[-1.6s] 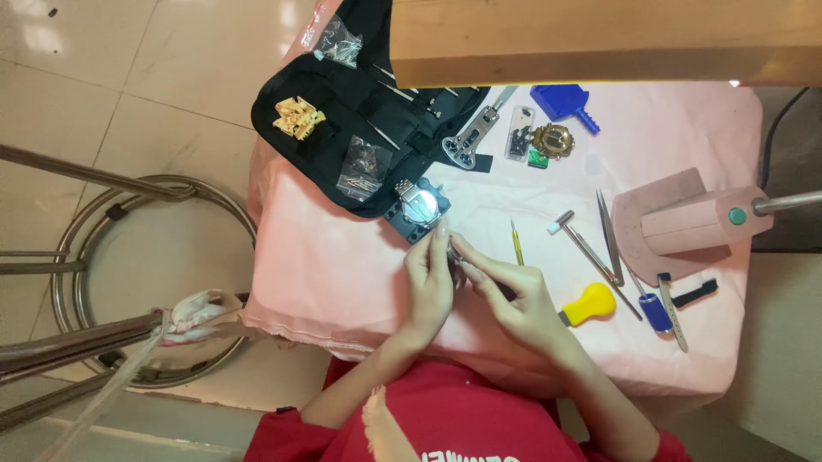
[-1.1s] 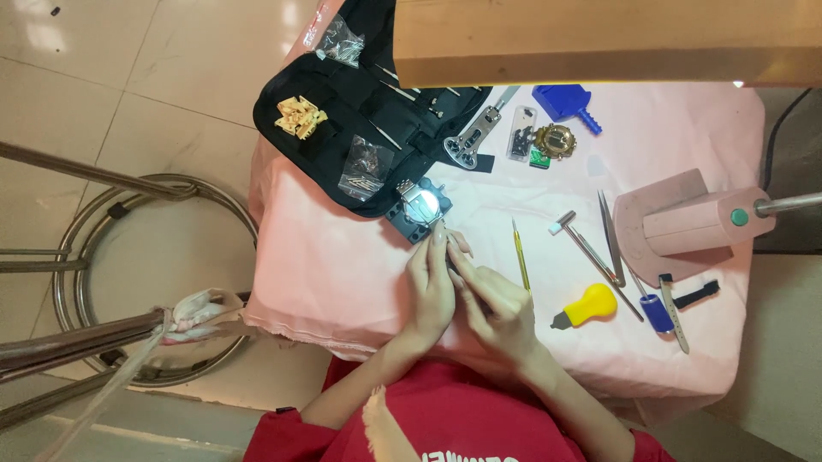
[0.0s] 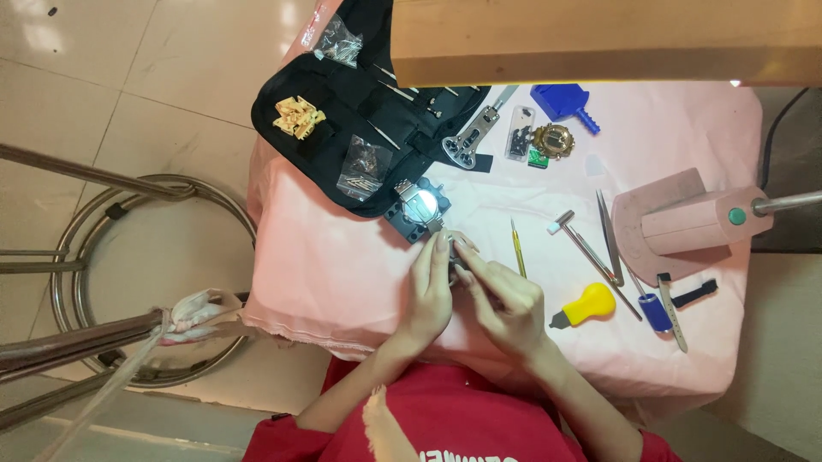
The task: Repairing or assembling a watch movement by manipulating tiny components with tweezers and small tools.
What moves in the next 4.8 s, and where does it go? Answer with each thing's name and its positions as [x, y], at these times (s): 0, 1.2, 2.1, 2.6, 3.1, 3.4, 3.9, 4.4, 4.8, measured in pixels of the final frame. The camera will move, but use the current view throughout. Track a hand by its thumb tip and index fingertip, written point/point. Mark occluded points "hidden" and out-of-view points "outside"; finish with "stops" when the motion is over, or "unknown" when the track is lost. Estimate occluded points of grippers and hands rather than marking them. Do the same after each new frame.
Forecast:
small silver watch case with movement: [455, 258] [462, 257] [461, 258] [457, 256] [464, 255] [483, 273] [490, 278] [496, 294] [490, 300]
round metal case back: hidden [503, 256] [507, 272] [504, 256] [486, 269] stops
red-handled case knife: [489, 294] [543, 276] [543, 296] [540, 271] [543, 274] [522, 268] [530, 271] [536, 286] [534, 298]
left hand: [449, 237]/[476, 246] [445, 238]/[489, 242] [439, 241]/[483, 235] [439, 242]/[479, 231] [453, 242]/[482, 221] [472, 258]/[492, 227] [452, 253]/[467, 242] [482, 274]/[491, 281] [482, 284]/[488, 286]
right hand: [461, 269]/[450, 247] [501, 258]/[507, 262] [513, 269]/[521, 280] [512, 250]/[515, 258] [497, 282]/[509, 261] [497, 261]/[494, 267] [501, 269]/[500, 280] [501, 282]/[503, 295] [499, 290]/[505, 304]

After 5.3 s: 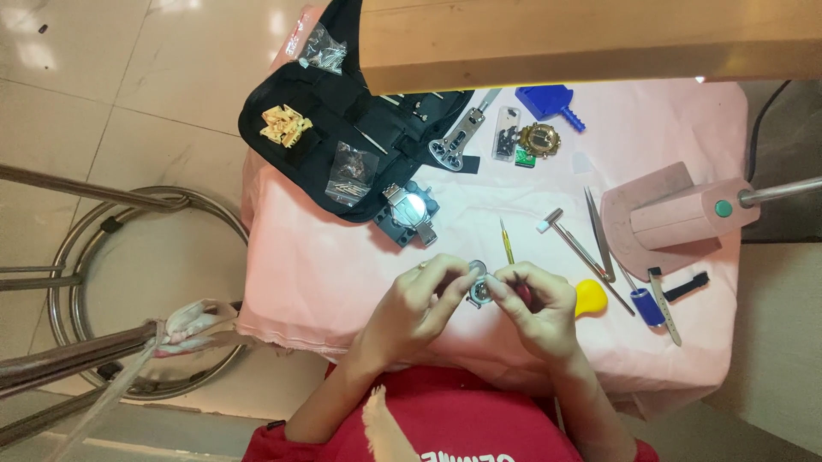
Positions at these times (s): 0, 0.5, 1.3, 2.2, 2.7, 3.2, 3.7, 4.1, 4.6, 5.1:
small silver watch case with movement: [479, 291] [474, 275] [449, 279] [459, 286] [462, 276] [473, 282] [471, 278] stops
red-handled case knife: [524, 293] [518, 280] [568, 262] stops
metal tweezers: [600, 235] [600, 235] [600, 235] [600, 235] [600, 235] [600, 235] [600, 235] [602, 230] [578, 223] [525, 278]
left hand: [472, 279]/[478, 277] [476, 288]/[483, 258] [449, 293]/[449, 260] [455, 303]/[455, 268] [462, 293]/[462, 261] [472, 291]/[477, 266] [467, 290]/[466, 258] [467, 288]/[464, 266] stops
right hand: [489, 280]/[489, 294] [488, 271]/[486, 280] [544, 272]/[558, 248] unknown

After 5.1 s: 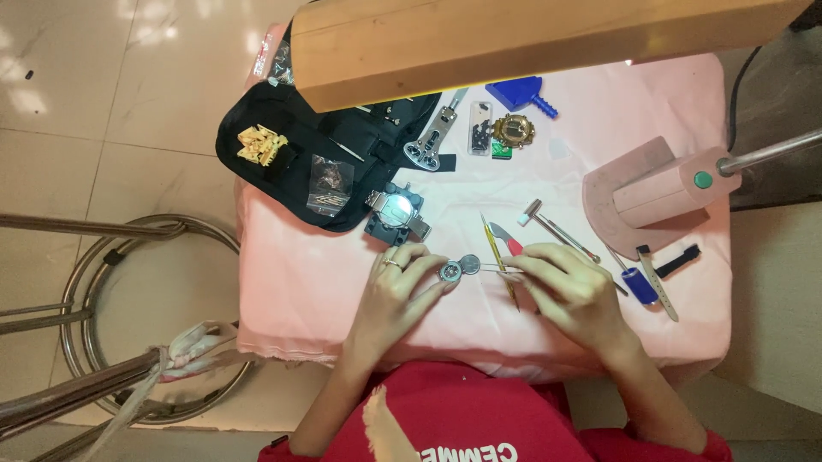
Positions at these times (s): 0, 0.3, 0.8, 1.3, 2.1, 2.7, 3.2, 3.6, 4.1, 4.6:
small silver watch case with movement: [450, 272] [452, 270] [453, 269] [456, 268] [455, 266] [445, 259] stops
metal tweezers: [507, 268] [488, 266] [484, 265] [482, 263] [481, 262] [469, 254] [464, 250] [464, 252] [463, 250] [454, 251]
left hand: [450, 283]/[447, 262] [453, 282]/[446, 262] [456, 280]/[444, 261] [461, 278]/[443, 262] [461, 276]/[443, 272] [451, 269]/[440, 249] stops
right hand: [516, 271]/[509, 262] [496, 266]/[490, 264] [498, 271]/[488, 260] [501, 274]/[491, 265] [500, 276]/[493, 267] [485, 262]/[481, 256] [482, 260]/[475, 251] [479, 259]/[473, 251] [479, 261]/[472, 251] [468, 255]/[468, 255]

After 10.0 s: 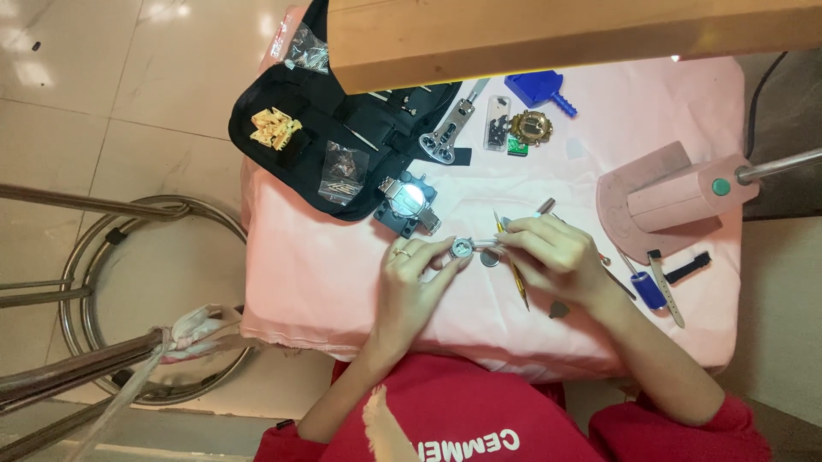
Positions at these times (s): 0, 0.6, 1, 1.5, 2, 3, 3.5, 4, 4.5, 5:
metal tweezers: [492, 243] [494, 249] [499, 245] [515, 232] [488, 255] [488, 251] [491, 249] stops
white plastic spacer ring: [461, 248] [462, 248] [467, 245] [482, 213] stops
right hand: [501, 240]/[501, 242] [506, 246]/[504, 247] [509, 241]/[508, 244] [517, 232]/[517, 232] [503, 257]/[497, 255] [499, 246]/[498, 248] [503, 245]/[503, 246] stops

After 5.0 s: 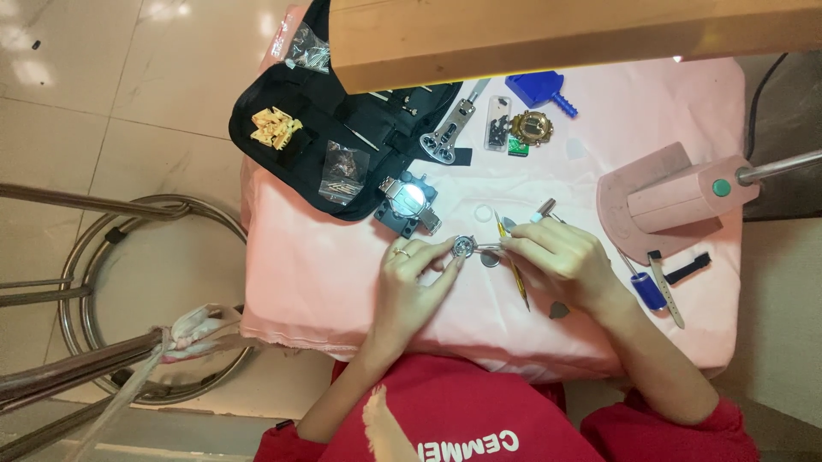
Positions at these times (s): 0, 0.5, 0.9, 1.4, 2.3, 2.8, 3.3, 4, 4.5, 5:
metal tweezers: [497, 246] [496, 242] [492, 239] [504, 237] [495, 236] [491, 236] [502, 229] stops
right hand: [507, 244]/[507, 246] [503, 240]/[503, 240] [504, 240]/[510, 242] [501, 241]/[501, 236] [499, 237]/[495, 246] [504, 239]/[507, 233] [495, 240]/[496, 229] stops

